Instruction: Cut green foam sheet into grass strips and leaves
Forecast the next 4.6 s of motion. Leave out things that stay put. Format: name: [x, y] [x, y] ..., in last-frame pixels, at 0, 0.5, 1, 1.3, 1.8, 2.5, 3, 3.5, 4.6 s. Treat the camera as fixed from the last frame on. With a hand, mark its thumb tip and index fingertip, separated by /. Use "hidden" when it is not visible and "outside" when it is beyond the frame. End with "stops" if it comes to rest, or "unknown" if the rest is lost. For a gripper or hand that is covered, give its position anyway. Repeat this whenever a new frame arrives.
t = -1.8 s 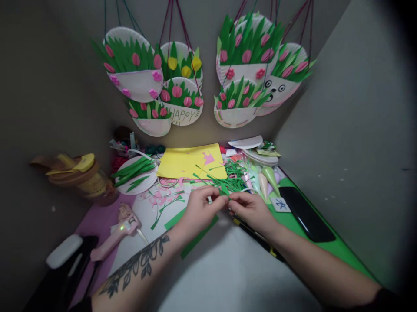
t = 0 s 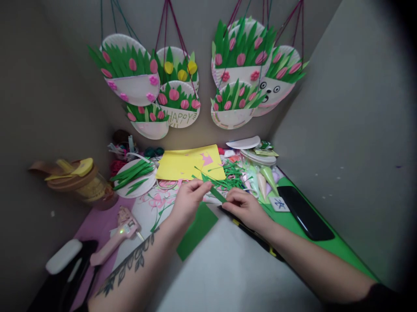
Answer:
green cut-out leaf: [216, 192] [214, 184] [163, 173] [144, 169] hidden hidden hidden hidden hidden
small green rectangular sheet: [199, 231] [199, 231] [199, 231] [199, 231] [199, 231] [191, 226] [191, 215] [189, 207] [189, 208]
black and yellow utility knife: [257, 238] [257, 238] [257, 238] [257, 238] [257, 238] [246, 204] [254, 211] stops
left hand: [214, 183]/[205, 196] [197, 174]/[196, 180] [213, 203]/[214, 209] [211, 214]/[209, 212] [185, 197]/[184, 199] [203, 242]/[206, 234] [194, 237]/[198, 233] [188, 232]/[190, 231] [183, 221]/[183, 225]
right hand: [223, 203]/[230, 210] [229, 192]/[231, 195] [189, 182]/[193, 184] [157, 166]/[156, 169] [186, 170]/[183, 170] [240, 206]/[230, 198] [218, 240]/[211, 233] [208, 222]/[205, 222] [210, 212]/[212, 216]

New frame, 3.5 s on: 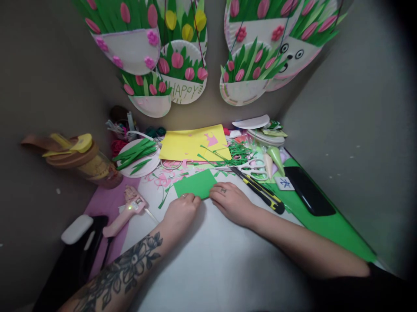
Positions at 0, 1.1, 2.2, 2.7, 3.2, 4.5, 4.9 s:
left hand: [194, 208]/[195, 207] [188, 199]/[188, 203] [180, 200]/[180, 201] [190, 206]/[200, 199] [189, 205]/[199, 198] [188, 200]/[187, 203] [189, 198]/[187, 202]
right hand: [213, 199]/[210, 199] [215, 190]/[216, 194] [218, 189]/[216, 188] [221, 188]/[216, 188] [211, 198]/[203, 197] [213, 192]/[215, 195] [213, 191]/[214, 193]

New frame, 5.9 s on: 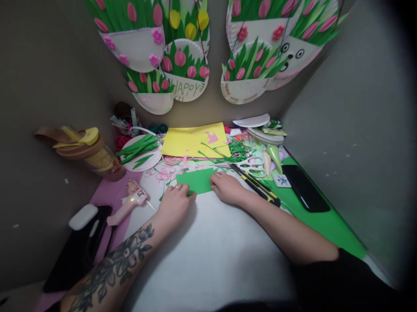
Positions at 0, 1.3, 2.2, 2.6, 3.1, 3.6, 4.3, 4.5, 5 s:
left hand: [190, 200]/[193, 198] [187, 192]/[186, 196] [179, 201]/[180, 203] [172, 197]/[175, 198] [187, 198]/[190, 198] [191, 194]/[190, 197] [183, 191]/[184, 196] [176, 193]/[177, 198] [187, 198]/[197, 191]
right hand: [213, 186]/[212, 185] [210, 187]/[212, 191] [218, 190]/[215, 193] [225, 186]/[219, 186] [211, 191]/[208, 193] [208, 188]/[208, 190] [210, 183]/[212, 186] [214, 182]/[213, 183] [209, 189]/[201, 189]

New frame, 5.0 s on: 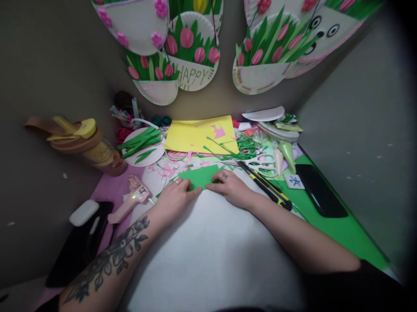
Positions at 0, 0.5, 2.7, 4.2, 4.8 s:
left hand: [190, 196]/[201, 189] [185, 199]/[186, 197] [190, 202]/[196, 194] [190, 203]/[199, 189] [183, 206]/[183, 208]
right hand: [214, 187]/[205, 188] [223, 187]/[219, 185] [220, 193]/[204, 187] [226, 190]/[222, 186] [233, 188]/[228, 188]

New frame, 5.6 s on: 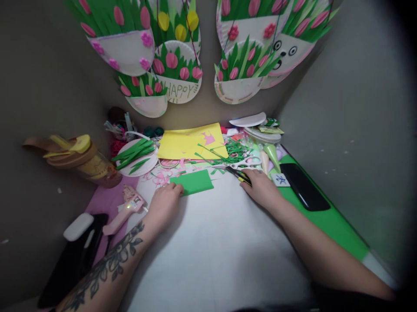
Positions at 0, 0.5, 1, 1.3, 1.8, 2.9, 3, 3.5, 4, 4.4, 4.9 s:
black and yellow utility knife: [247, 179] [242, 183] [244, 185] [244, 186] [242, 190] [241, 184] [240, 184] [240, 188] [237, 190] [235, 183] [234, 183]
left hand: [178, 194]/[181, 195] [191, 198]/[200, 190] [192, 197]/[206, 188] [193, 197]/[207, 188] [193, 198]/[206, 188] [193, 198]/[204, 192] [194, 198]/[204, 193] [194, 199]/[203, 193] [191, 198]/[199, 192] [193, 196]/[200, 192] [193, 200]/[199, 199]
right hand: [243, 181]/[242, 171] [233, 186]/[225, 178] [235, 189]/[224, 182] [235, 191]/[223, 183] [233, 194]/[222, 185] [233, 190]/[220, 184] [233, 190]/[220, 184] [232, 193]/[220, 186] [228, 195]/[216, 187] [229, 188]/[216, 182] [228, 189]/[215, 183]

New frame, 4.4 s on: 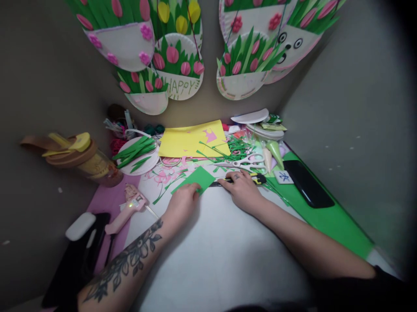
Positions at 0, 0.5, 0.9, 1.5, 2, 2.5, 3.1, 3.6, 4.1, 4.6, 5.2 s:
black and yellow utility knife: [238, 180] [237, 181] [233, 186] [227, 195] [212, 206] [253, 183] [257, 179] stops
narrow folded green strip: hidden hidden hidden hidden hidden hidden [226, 192] [218, 189] [219, 182] [199, 189] [179, 177]
left hand: [195, 194]/[202, 191] [196, 199]/[201, 197] [194, 199]/[202, 197] [197, 199]/[203, 195] [201, 199]/[201, 201] [197, 200]/[194, 197] [208, 204]/[204, 211] [206, 202]/[201, 209] [197, 196]/[193, 204] [217, 195]/[215, 201] [198, 178]/[195, 191]
right hand: [231, 186]/[218, 180] [230, 187]/[218, 181] [228, 192]/[215, 186] [218, 200]/[207, 194] [203, 214]/[193, 209] [244, 185]/[231, 176] [211, 204]/[212, 208] [224, 181]/[228, 185] [237, 170]/[239, 174] [221, 197]/[223, 199] [253, 164]/[250, 164]

